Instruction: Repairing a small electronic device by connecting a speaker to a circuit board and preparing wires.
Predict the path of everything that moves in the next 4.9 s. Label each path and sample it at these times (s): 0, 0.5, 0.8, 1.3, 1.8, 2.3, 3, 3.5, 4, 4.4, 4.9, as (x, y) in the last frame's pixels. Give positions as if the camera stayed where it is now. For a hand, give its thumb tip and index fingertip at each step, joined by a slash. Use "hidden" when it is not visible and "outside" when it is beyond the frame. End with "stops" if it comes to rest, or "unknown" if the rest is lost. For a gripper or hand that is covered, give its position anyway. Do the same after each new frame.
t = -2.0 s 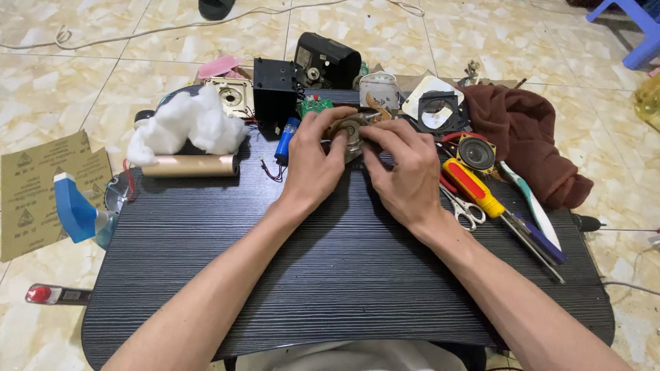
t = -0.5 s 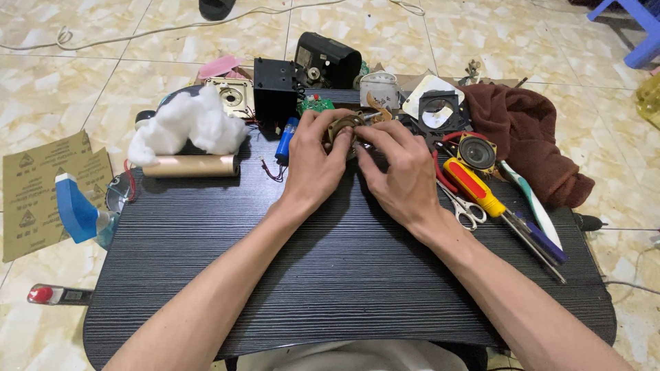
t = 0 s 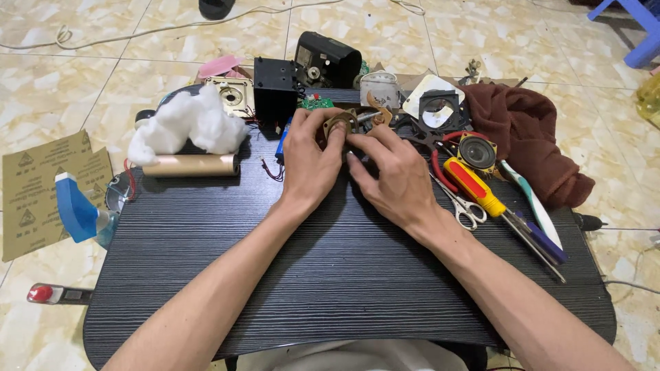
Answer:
right hand: (349, 155)/(346, 139) (353, 155)/(347, 146) (350, 159)/(346, 150) (348, 158)/(346, 150) (351, 157)/(347, 149) (347, 159)/(346, 150) (347, 155)/(344, 148) (354, 150)/(349, 144) (355, 152)/(349, 146) (345, 160)/(343, 154) (351, 154)/(347, 148)

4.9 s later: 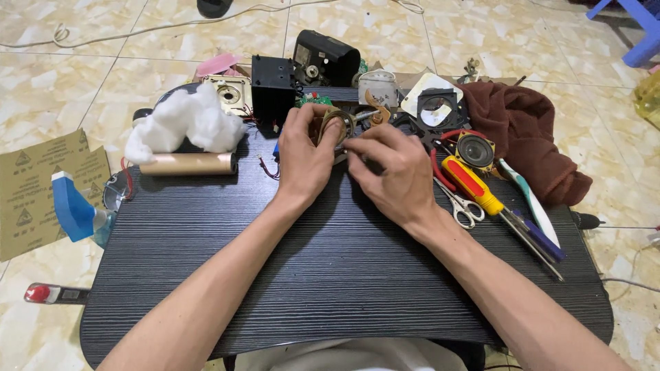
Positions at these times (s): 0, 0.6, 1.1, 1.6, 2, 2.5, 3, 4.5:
right hand: (349, 152)/(345, 146) (350, 149)/(346, 144) (345, 154)/(346, 145) (340, 160)/(343, 153) (344, 152)/(350, 147) (345, 154)/(350, 152) (339, 162)/(339, 157) (350, 148)/(350, 143)

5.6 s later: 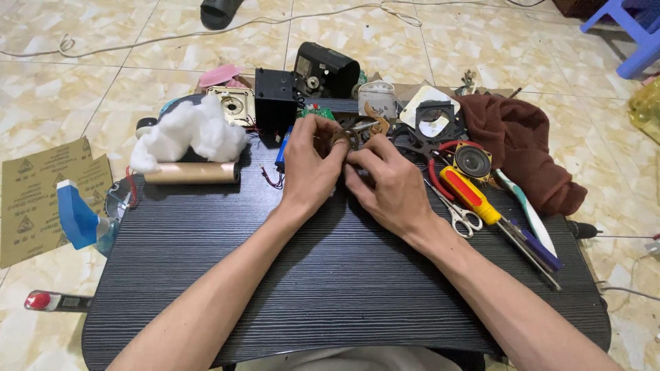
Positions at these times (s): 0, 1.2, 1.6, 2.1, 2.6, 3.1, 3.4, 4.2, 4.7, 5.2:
left hand: (341, 143)/(336, 131) (337, 137)/(328, 127) (344, 140)/(348, 140) (344, 142)/(349, 143) (336, 132)/(339, 125) (338, 142)/(349, 139) (333, 134)/(339, 127) (335, 137)/(342, 125) stops
right hand: (345, 166)/(349, 162) (355, 161)/(349, 148) (347, 167)/(346, 158) (345, 171)/(343, 162) (351, 160)/(343, 144) (356, 162)/(345, 145) (349, 161)/(345, 145) (353, 160)/(349, 151) stops

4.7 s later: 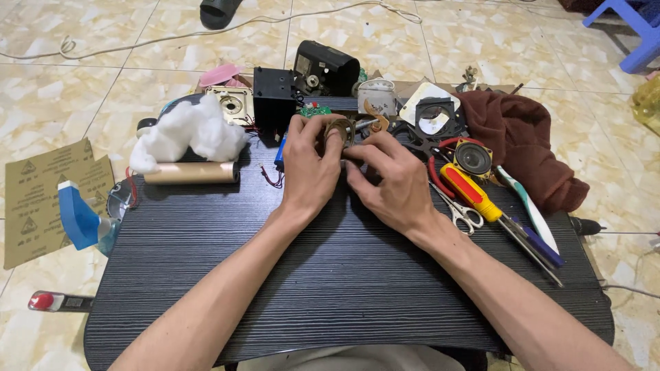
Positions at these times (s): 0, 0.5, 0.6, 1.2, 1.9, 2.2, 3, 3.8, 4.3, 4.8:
left hand: (335, 133)/(342, 118) (336, 135)/(343, 119) (335, 133)/(342, 118) (336, 131)/(331, 121) (336, 132)/(328, 126) (330, 125)/(321, 121) (330, 130)/(321, 122) (332, 132)/(320, 121) (329, 129)/(325, 123) (328, 142)/(326, 129)
right hand: (347, 163)/(344, 153) (350, 160)/(347, 153) (349, 162)/(345, 156) (354, 158)/(350, 147) (347, 161)/(346, 155) (346, 163)/(343, 155) (339, 173)/(336, 159) (348, 187)/(341, 178) (353, 184)/(345, 173) (357, 181)/(361, 175)

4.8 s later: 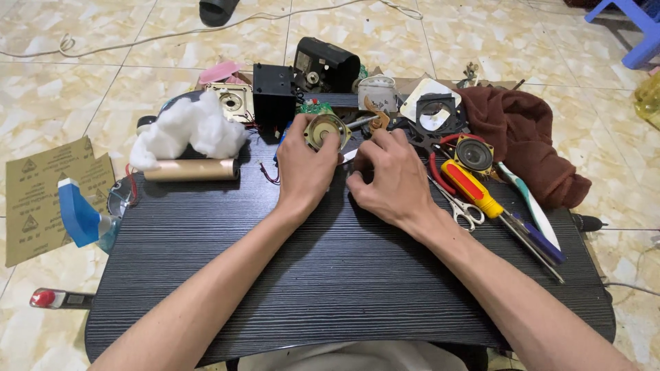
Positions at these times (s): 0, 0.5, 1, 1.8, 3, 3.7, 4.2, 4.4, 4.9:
small brass-framed speaker: (326, 134) (328, 134) (326, 131) (340, 139) (347, 138) stops
thin metal blade: (349, 156) (347, 157) (348, 157) (357, 154) (362, 147) (361, 148) (360, 151) (363, 149) (365, 147)
left hand: (327, 138)/(326, 125) (329, 141)/(330, 125) (327, 135)/(326, 119) (345, 140)/(346, 124) (348, 144)/(349, 119) (347, 151)/(352, 126) (346, 142)/(351, 125) stops
right hand: (357, 178)/(361, 171) (357, 178)/(357, 165) (364, 177)/(358, 164) (366, 149)/(370, 134) (362, 155)/(373, 131) (363, 156)/(371, 144) (364, 153)/(372, 142) (368, 148)/(378, 141) (369, 147)/(378, 140)

